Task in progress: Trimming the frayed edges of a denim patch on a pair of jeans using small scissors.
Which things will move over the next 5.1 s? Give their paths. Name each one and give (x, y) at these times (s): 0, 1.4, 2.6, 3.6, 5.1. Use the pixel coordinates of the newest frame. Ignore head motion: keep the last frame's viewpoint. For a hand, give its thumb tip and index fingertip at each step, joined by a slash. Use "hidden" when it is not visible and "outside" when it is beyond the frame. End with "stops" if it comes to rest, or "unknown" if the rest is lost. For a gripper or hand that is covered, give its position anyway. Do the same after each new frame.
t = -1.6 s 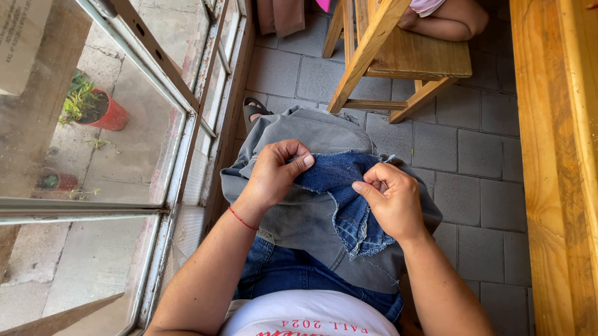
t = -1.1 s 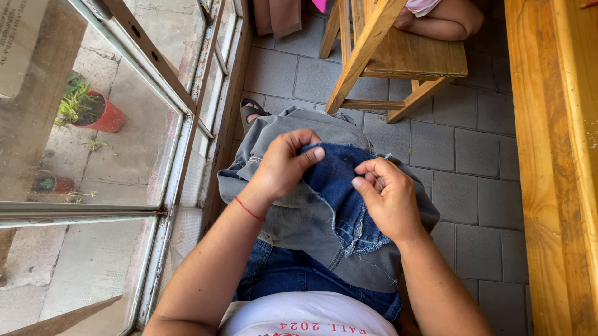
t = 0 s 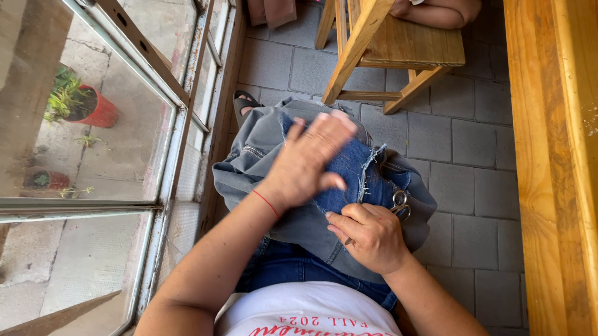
frayed blue denim patch: (349, 173) (362, 180) (354, 200) (338, 196) (347, 188)
small metal scissors: (392, 209) (394, 215) (393, 195) hidden (388, 166)
left hand: (348, 190)/(351, 127) (360, 178)/(356, 178) (374, 175)/(374, 178) (352, 155)/(352, 159) (337, 161)/(332, 157)
right hand: (332, 223)/(327, 217) (336, 222)/(332, 219) (383, 196)/(385, 186) (347, 175)/(352, 158) (366, 162)/(363, 166)

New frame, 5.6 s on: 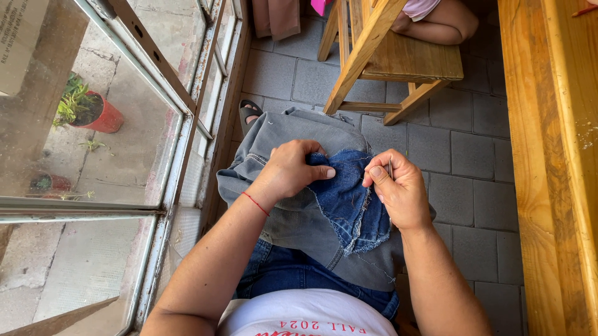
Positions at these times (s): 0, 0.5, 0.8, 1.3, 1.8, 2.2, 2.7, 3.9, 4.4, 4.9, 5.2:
small metal scissors: (390, 173) (388, 174) (410, 179) hidden hidden hidden hidden hidden (414, 201) (430, 210) (440, 215)
left hand: (329, 172)/(327, 161) (321, 156)/(318, 153) (320, 151)/(323, 150) (302, 145)/(305, 146) (347, 233)/(332, 153) (336, 250)/(337, 175) (331, 259)/(321, 178) (344, 222)/(320, 141) (356, 225)/(333, 147) (353, 231)/(321, 146) (360, 230)/(354, 160)
right hand: (371, 165)/(368, 169) (369, 169)/(365, 174) (385, 166)/(381, 174) (352, 191)/(354, 161) (356, 261)/(372, 204) (381, 260)/(368, 238) (418, 267)/(413, 266) (387, 185)/(383, 162) (396, 186)/(397, 180) (423, 168)/(426, 179) (408, 209)/(415, 158)

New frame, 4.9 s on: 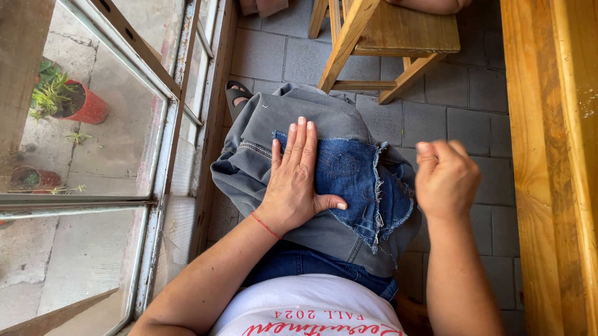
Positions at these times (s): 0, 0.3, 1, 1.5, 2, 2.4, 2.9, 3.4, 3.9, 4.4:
small metal scissors: (427, 187) (438, 192) (375, 185) (370, 183) (369, 183) (372, 185) (370, 183) (370, 183) (369, 179) (373, 184)
left hand: (349, 212)/(312, 125) (356, 211)/(348, 139) (358, 206)/(350, 144) (356, 209)/(341, 140) (355, 209)/(340, 140) (356, 209)/(341, 139) (356, 209)/(340, 139) (355, 208)/(338, 138) (357, 206)/(339, 137) (355, 193)/(352, 143)
right hand: (419, 145)/(423, 156) (405, 187)/(411, 134) (364, 187)/(372, 184) (360, 183)/(370, 185) (361, 183)/(370, 184) (362, 183)/(370, 185) (360, 183)/(369, 186) (359, 182)/(368, 184) (355, 175)/(364, 177) (355, 175)/(359, 184)

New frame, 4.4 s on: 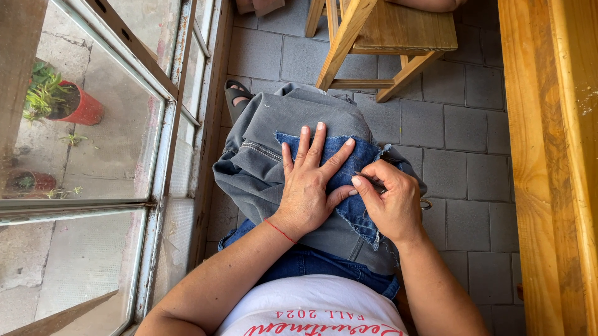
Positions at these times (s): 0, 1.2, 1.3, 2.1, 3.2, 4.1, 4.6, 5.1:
small metal scissors: (375, 183) (367, 182) (368, 181) (371, 183) (368, 182) (362, 185) (370, 183) (372, 178)
left hand: (356, 192)/(352, 142) (356, 196)/(338, 133) stops
right hand: (356, 175)/(360, 184) (357, 182)/(367, 180) (359, 182)/(368, 181) (359, 182)/(369, 181) (357, 181)/(366, 179) (353, 178)/(353, 173) (356, 181)/(361, 172) (356, 168)/(352, 175)

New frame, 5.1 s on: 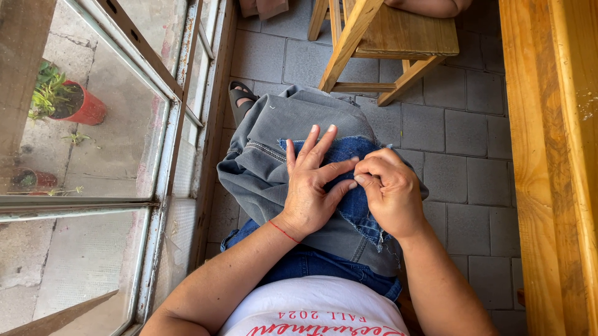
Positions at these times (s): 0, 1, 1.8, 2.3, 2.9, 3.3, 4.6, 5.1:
left hand: (355, 184)/(357, 161) (358, 200)/(362, 147) (359, 197)/(350, 143) (359, 199)/(350, 142) (360, 199)/(350, 141) (358, 191)/(350, 142) (354, 189)/(355, 152) (352, 174)/(355, 167)
right hand: (359, 170)/(356, 176) (364, 186)/(354, 176) (366, 193)/(370, 191) (366, 195)/(368, 191) (364, 190)/(370, 186) (364, 172)/(366, 173) (362, 171)/(360, 174) (361, 172)/(360, 176)

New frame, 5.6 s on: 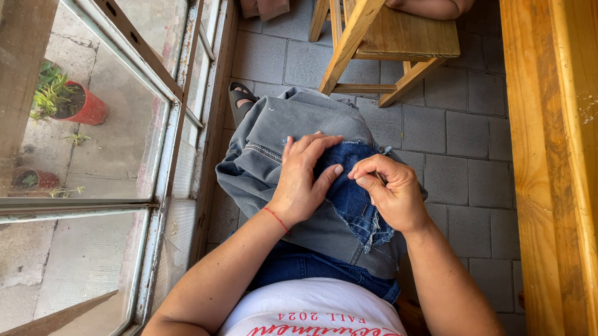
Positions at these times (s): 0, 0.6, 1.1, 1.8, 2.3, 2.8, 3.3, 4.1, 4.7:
frayed blue denim patch: (351, 185) (353, 184) (346, 180) (349, 177) (348, 176) (345, 175) (339, 175) stops
small metal scissors: (380, 177) (397, 178) hidden hidden hidden hidden (361, 182) (355, 181) (353, 181)
left hand: (342, 169)/(340, 140) (330, 159)/(322, 153) (329, 158)/(325, 156) (334, 178)/(311, 116) (299, 143)/(278, 101) (332, 190)/(330, 145) (323, 184)/(319, 185) (330, 169)/(327, 175) (328, 170)/(328, 174)
right hand: (355, 173)/(357, 177) (373, 177)/(371, 179) (347, 198)/(350, 171) (351, 205)/(360, 194) (382, 209)/(383, 179) (367, 183)/(354, 166) (357, 186)/(358, 182) (351, 182)/(353, 183) (347, 184)/(351, 185)

